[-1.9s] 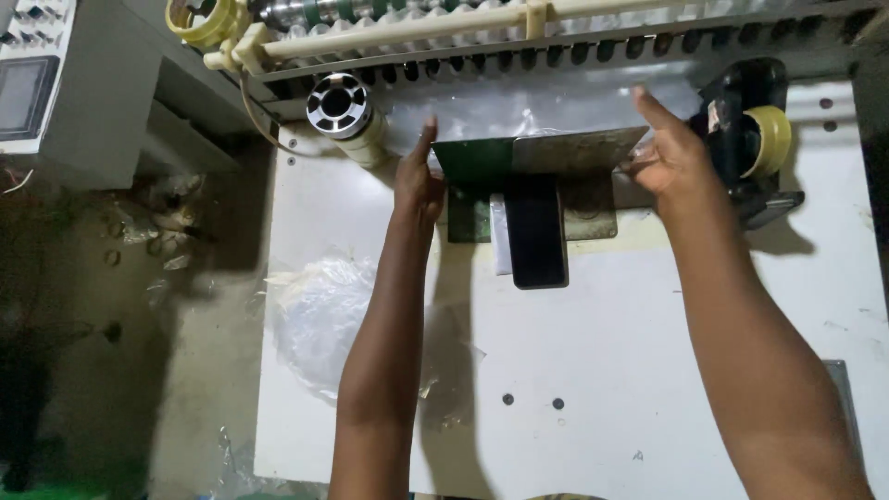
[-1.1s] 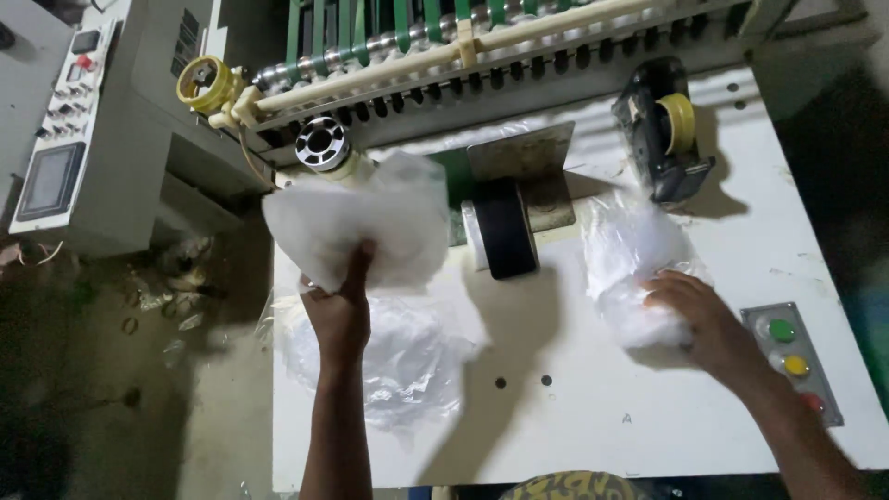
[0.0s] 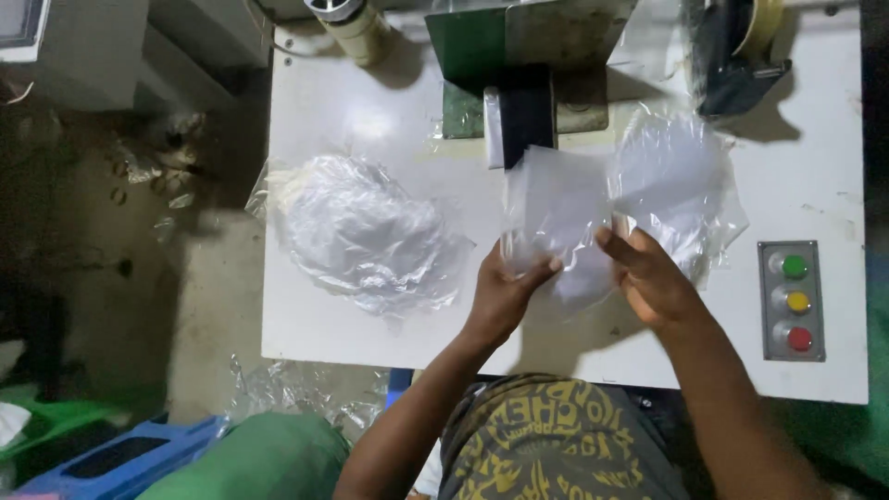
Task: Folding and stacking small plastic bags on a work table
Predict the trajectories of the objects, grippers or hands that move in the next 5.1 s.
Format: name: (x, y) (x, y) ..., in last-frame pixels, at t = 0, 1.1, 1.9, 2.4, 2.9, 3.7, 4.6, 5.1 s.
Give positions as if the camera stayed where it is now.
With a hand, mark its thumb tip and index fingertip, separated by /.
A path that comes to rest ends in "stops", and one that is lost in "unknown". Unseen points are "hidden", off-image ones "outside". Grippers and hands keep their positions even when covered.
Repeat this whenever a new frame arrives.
stack of clear plastic bags: (563, 222) (554, 380) (526, 341) (544, 287) (583, 264) (570, 285) (546, 292) (545, 281)
single clear wrapper bag: hidden hidden hidden hidden (393, 249) (482, 258) (547, 292) (550, 276)
left hand: (570, 259)/(542, 240) (514, 387)/(515, 389) (505, 321)/(506, 314) (509, 283)/(504, 257) (394, 238)/(393, 240) (517, 292)/(515, 268) (546, 305)/(527, 255) (532, 297)/(518, 254)
right hand: (581, 224)/(582, 209) (576, 414)/(570, 406) (575, 335)/(537, 326) (546, 309)/(554, 267) (584, 274)/(602, 255) (591, 308)/(552, 269) (550, 275)/(539, 293) (525, 334)/(524, 282)

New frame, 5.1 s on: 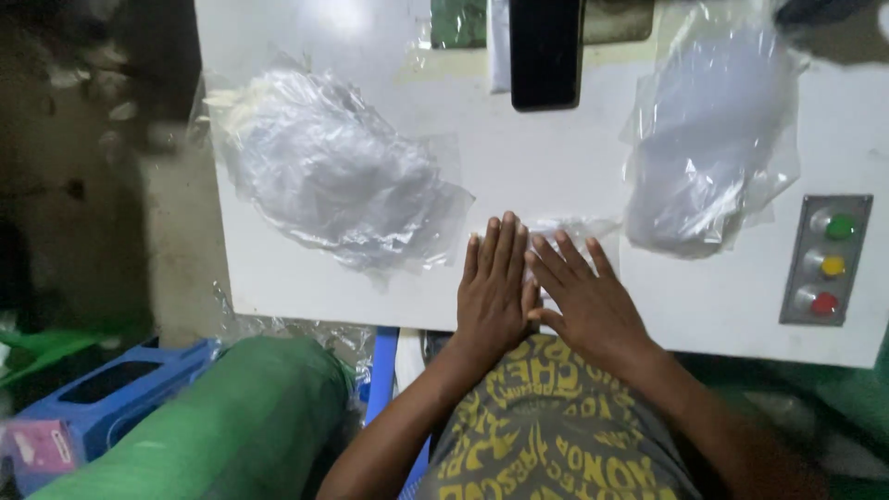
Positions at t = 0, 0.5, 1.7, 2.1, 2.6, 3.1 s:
stack of clear plastic bags: (553, 250) (555, 273) (644, 310) (634, 299) (674, 292) (750, 328)
single clear wrapper bag: (558, 243) (549, 250) (580, 250) (578, 245) (601, 242) (648, 283)
left hand: (537, 269)/(523, 217) (533, 267)/(517, 213) (556, 230)/(549, 236) (552, 271)/(579, 257) (578, 268)/(606, 256) (630, 292)/(643, 270)
right hand: (525, 307)/(526, 247) (560, 256)/(565, 214) (648, 177)/(647, 148) outside (778, 97)/(775, 77) (635, 276)/(677, 256)

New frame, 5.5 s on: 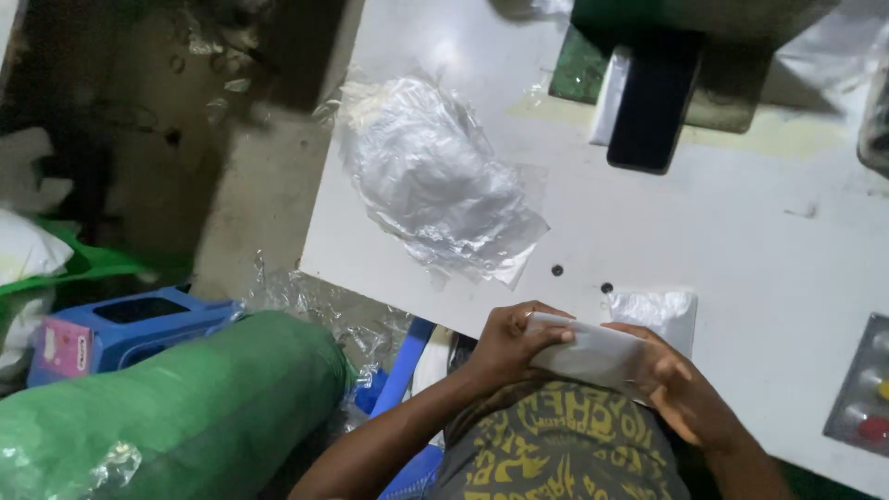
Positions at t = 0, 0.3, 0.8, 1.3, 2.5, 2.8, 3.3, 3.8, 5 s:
stack of clear plastic bags: (590, 354) (661, 289) (595, 331) (631, 320) (586, 277) (605, 284) (633, 281) (631, 278) (620, 352)
single clear wrapper bag: hidden hidden (474, 211) (533, 263) (585, 278) (605, 284) (646, 285) (628, 278) (616, 350)
left hand: (576, 332)/(575, 320) (593, 297)/(566, 235) (484, 214)/(480, 206) (544, 292)/(558, 273) (656, 352)/(692, 340) (631, 349)/(647, 320) (622, 303)/(616, 240) (610, 289)/(617, 238) (614, 324)/(619, 314)
right hand: (615, 349)/(592, 332) (664, 310)/(673, 298) (592, 351)/(588, 321) (622, 339)/(615, 300) (670, 299)/(661, 292) (634, 314)/(625, 294) (716, 281)/(709, 251) (612, 298)/(632, 247) (624, 333)/(615, 335)

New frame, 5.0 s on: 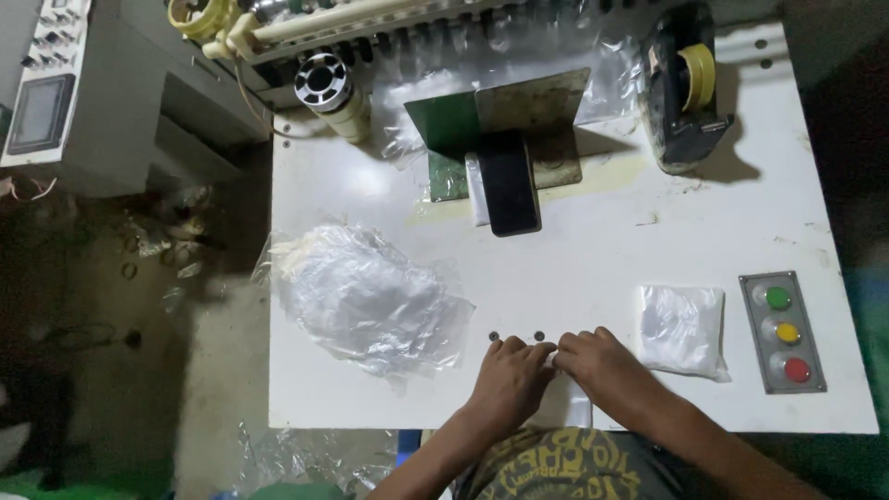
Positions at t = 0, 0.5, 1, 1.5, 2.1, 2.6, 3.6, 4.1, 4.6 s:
stack of clear plastic bags: (682, 331) (682, 331) (682, 331) (682, 331) (682, 331) (682, 331) (648, 352) outside hidden
stack of clear plastic bags: (563, 389) (558, 360) (559, 318) (573, 309) (592, 307) (617, 317) (655, 342) outside hidden
single clear wrapper bag: (563, 389) (558, 360) (559, 318) (573, 309) (592, 307) (617, 317) hidden hidden hidden
left hand: (550, 366)/(551, 355) (544, 346)/(541, 342) (547, 348)/(575, 332) (566, 340)/(584, 324) (584, 345)/(609, 330) (626, 362)/(640, 347) (640, 323)/(641, 328) (563, 280)/(568, 264) (355, 153)/(369, 176)
right hand: (564, 370)/(558, 375) (565, 343)/(556, 331) (703, 82)/(685, 123) (704, 135)/(703, 154) (687, 196)/(695, 197) (644, 363)/(651, 361) (673, 372)/(671, 340) outside (633, 135)/(625, 133)

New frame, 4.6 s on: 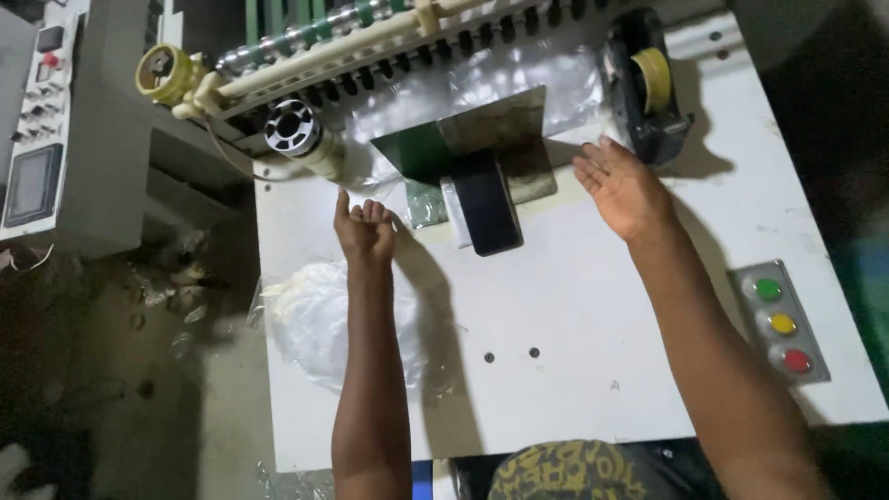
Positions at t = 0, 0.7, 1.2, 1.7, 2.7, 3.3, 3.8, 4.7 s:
stack of clear plastic bags: (403, 118) (403, 118) (363, 117) (403, 268) (568, 462) (536, 446) (534, 406) (564, 354)
stack of clear plastic bags: (535, 81) (535, 81) (555, 82) (630, 253) stops
left hand: (339, 187)/(357, 206) (329, 118)/(367, 142) (367, 123)/(334, 131) (402, 284)/(395, 267) (515, 455)/(534, 437) (507, 446)/(502, 492) (507, 393)/(505, 392) (398, 331)/(385, 341)
right hand: (607, 143)/(600, 140) (546, 65)/(556, 84) (585, 88)/(589, 81) (672, 335)/(634, 272) (592, 452)/(569, 453) (566, 475)/(533, 443) (561, 408)/(552, 389) (568, 361)/(566, 338)

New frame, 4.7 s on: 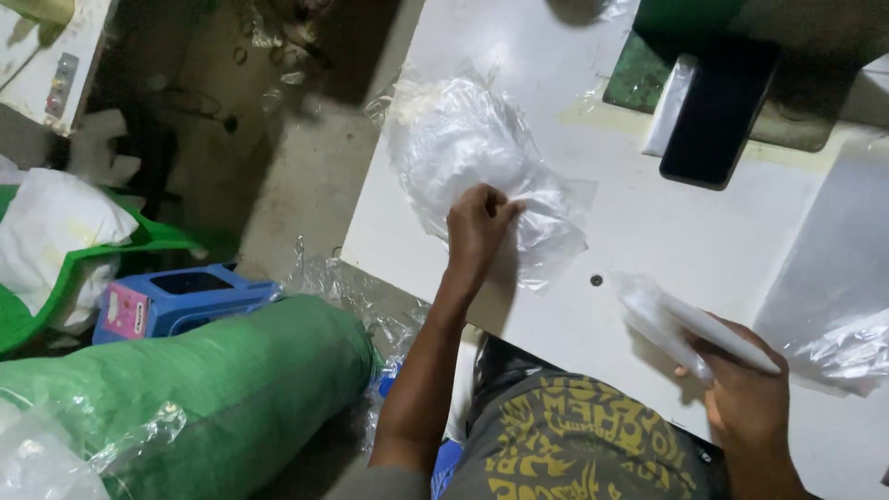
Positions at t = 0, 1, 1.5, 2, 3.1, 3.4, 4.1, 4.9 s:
stack of clear plastic bags: (688, 331) (684, 334) (692, 255) (663, 299) (651, 324) (637, 355) (630, 362) (706, 298)
single clear wrapper bag: (521, 222) (628, 283) (691, 256) (664, 299) (656, 311) (637, 355) (629, 361) (706, 298)
left hand: (520, 207)/(502, 209) (644, 314)/(652, 276) (682, 344)/(713, 331) (660, 312)/(669, 260) (635, 321)/(634, 262) (638, 330)/(640, 309) (634, 327)/(634, 329) (685, 324)/(708, 317)
right hand: (689, 340)/(700, 317) (687, 353)/(687, 310) (727, 315)/(722, 279) (676, 307)/(665, 301) (658, 325)/(682, 286) (653, 331)/(653, 309) (662, 341)/(652, 337) outside

